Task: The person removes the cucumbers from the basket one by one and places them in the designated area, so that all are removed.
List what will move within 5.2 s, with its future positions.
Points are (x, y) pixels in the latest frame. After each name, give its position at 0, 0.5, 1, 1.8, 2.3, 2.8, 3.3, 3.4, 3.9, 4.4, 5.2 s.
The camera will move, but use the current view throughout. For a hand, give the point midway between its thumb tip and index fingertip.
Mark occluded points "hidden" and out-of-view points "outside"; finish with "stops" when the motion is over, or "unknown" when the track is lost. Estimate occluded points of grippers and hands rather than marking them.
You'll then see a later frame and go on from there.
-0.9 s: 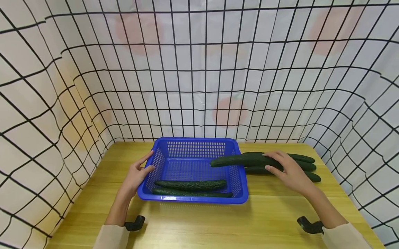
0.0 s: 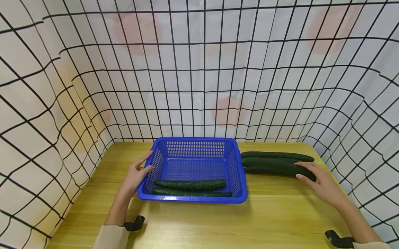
dark green cucumber: (284, 169) (285, 173) (285, 176) stops
right hand: (297, 169) (294, 176) (292, 176) (283, 170) (259, 158) (232, 156) (211, 163) (208, 165) (195, 173) (195, 181) (199, 185)

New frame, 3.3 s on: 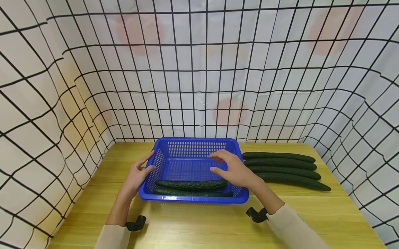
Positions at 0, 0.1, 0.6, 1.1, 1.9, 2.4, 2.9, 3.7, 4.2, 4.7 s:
bumpy dark green cucumber: (191, 185) (191, 185) (191, 185) (191, 185) (192, 186) (196, 180) (195, 176) (213, 164) (238, 162) (262, 163)
right hand: (212, 163) (209, 165) (196, 173) (196, 181) (200, 186) (199, 180) (197, 175) (217, 164) (240, 161) (263, 162)

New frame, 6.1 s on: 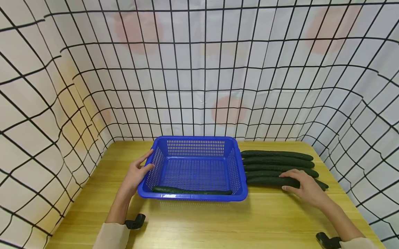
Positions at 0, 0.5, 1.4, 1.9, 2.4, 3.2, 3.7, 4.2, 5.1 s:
right hand: (283, 182) (282, 184) (273, 173) (252, 164) (227, 164) (196, 175) (197, 184) (200, 192) (201, 189)

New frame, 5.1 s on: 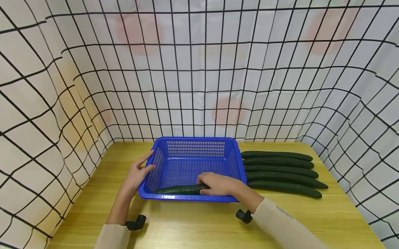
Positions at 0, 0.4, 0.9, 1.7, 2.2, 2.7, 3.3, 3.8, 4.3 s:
long dark green cucumber: (196, 190) (198, 185) (201, 176) (240, 166) (267, 169) (290, 176) (298, 190) (293, 195) (291, 193)
right hand: (201, 189) (196, 184) (202, 177) (237, 166) (262, 168) (284, 175) (292, 189) (286, 194) (285, 193)

